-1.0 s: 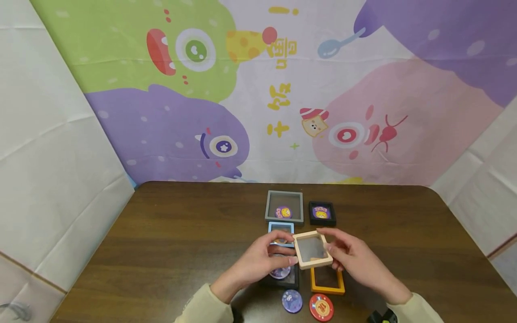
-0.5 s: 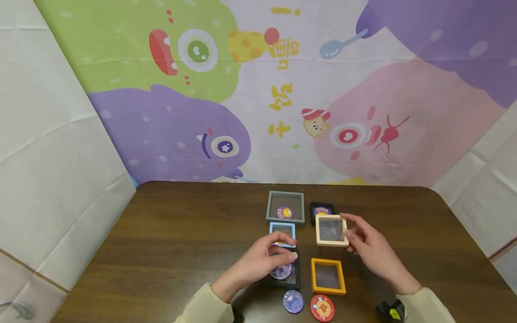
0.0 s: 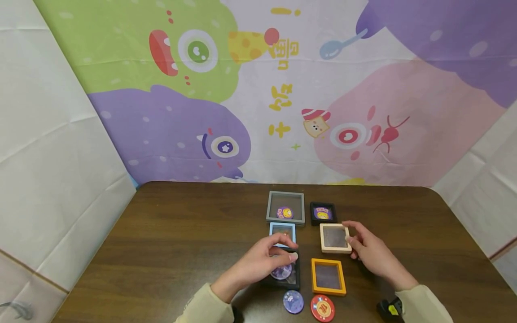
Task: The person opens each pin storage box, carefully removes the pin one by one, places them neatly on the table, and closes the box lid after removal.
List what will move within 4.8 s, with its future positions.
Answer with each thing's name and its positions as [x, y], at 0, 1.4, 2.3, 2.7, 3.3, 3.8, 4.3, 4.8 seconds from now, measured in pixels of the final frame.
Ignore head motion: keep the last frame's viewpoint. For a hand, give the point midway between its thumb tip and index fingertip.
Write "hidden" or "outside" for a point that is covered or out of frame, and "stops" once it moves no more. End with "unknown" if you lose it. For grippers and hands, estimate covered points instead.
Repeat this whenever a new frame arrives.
beige square pin box: [335, 238] [326, 243] stops
small black pin box: [323, 214] [323, 214] [326, 214] [325, 216] [304, 243] [303, 247] [308, 260] [309, 257]
purple pin with yellow bear: [322, 214] [322, 214] [324, 213] [324, 215] [303, 243] [302, 248] [306, 263] [308, 261]
left hand: [291, 248] [290, 246] [289, 246] [288, 244] [290, 232] [295, 245] [296, 250] [297, 250]
right hand: [337, 226] [333, 231] [326, 219] [328, 224] [309, 255] [309, 257] [316, 238] [320, 229]

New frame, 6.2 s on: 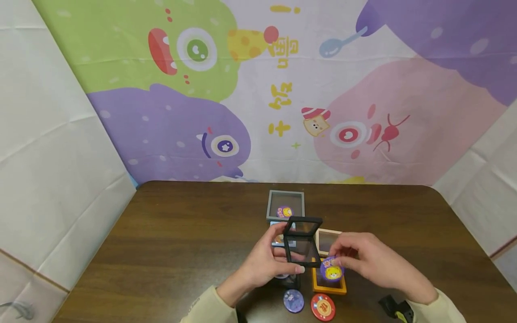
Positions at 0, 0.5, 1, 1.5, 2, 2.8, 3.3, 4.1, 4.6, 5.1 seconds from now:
small black pin box: [302, 243] [302, 243] [302, 243] [304, 247] [307, 254] [308, 252] [307, 250] [333, 218] [329, 218] [327, 220]
purple pin with yellow bear: [332, 270] [347, 306] stops
left hand: [293, 240] [292, 240] [292, 240] [294, 244] [293, 254] [294, 254] [294, 249] [291, 242] [291, 248] [276, 258]
right hand: [323, 256] [337, 290] [335, 294] [323, 247] [309, 237] [309, 237] [309, 237] [331, 207] [328, 208] [334, 209]

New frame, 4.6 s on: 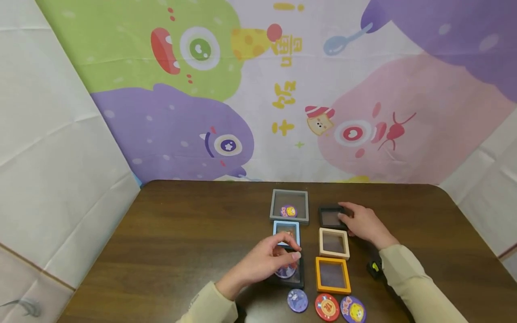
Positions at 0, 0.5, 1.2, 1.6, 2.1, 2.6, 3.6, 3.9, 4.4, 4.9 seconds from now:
large black pin box: [287, 270] [287, 270] [283, 269] [288, 268] [291, 267] [289, 266] [310, 236] [305, 229] stops
large lavender illustrated pin: [285, 268] [285, 268] [282, 266] [285, 266] [287, 266] [284, 263] [304, 234] stops
left hand: [294, 248] [279, 257] [274, 266] [276, 262] [274, 261] [271, 258] [287, 233] stops
right hand: [332, 208] [338, 209] [344, 219] [344, 220] [342, 221] [342, 222] [337, 215] [313, 216] [303, 225] [303, 227]

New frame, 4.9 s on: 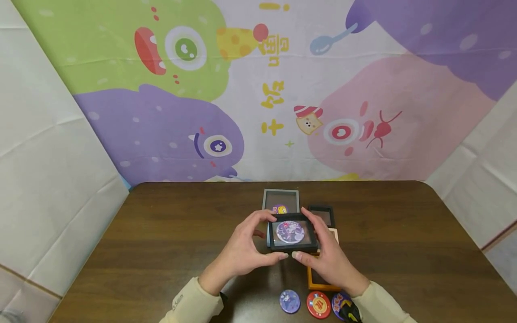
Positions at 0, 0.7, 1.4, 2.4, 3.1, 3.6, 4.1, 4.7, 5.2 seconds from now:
large black pin box: [292, 233] [292, 234] [287, 246] [285, 247] [289, 250] [285, 248] stops
large lavender illustrated pin: [290, 232] [292, 234] [284, 246] [284, 246] [291, 254] [301, 252] [345, 259] [369, 298] [365, 306]
left hand: [277, 233] [278, 239] [271, 227] [270, 225] [274, 228] [270, 224] stops
right hand: [293, 226] [293, 227] [290, 233] [290, 239] [289, 244] [302, 245] [337, 246] [356, 278] [352, 287]

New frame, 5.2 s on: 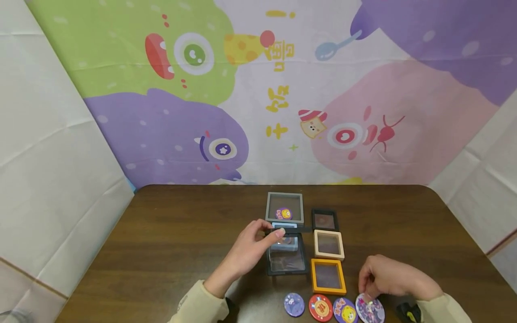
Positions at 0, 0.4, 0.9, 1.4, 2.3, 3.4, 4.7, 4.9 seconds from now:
large black pin box: [288, 251] [291, 252] [300, 246] [315, 253] [310, 251] [292, 266] [310, 286] [310, 286]
left hand: [275, 228] [276, 229] [282, 235] [293, 248] [289, 235] [275, 248] [270, 240] [271, 240]
right hand: [357, 290] [343, 264] [323, 243] [319, 240] [318, 239] [336, 253] [336, 260] [337, 259]

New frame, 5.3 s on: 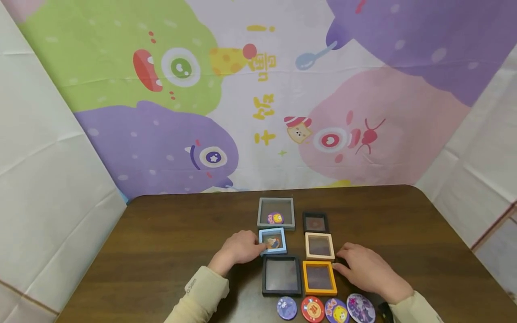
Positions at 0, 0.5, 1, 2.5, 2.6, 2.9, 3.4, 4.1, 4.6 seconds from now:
light blue box with pin: [272, 241] [275, 241] [291, 251] [302, 256] [304, 255] [307, 254] [305, 257] [302, 259] [300, 257]
left hand: [258, 245] [260, 246] [274, 258] [279, 260] [284, 256] [294, 250] [298, 253] stops
right hand: [328, 260] [325, 255] [298, 247] [298, 248] [301, 247] [303, 248] [302, 249] [300, 251] [298, 252]

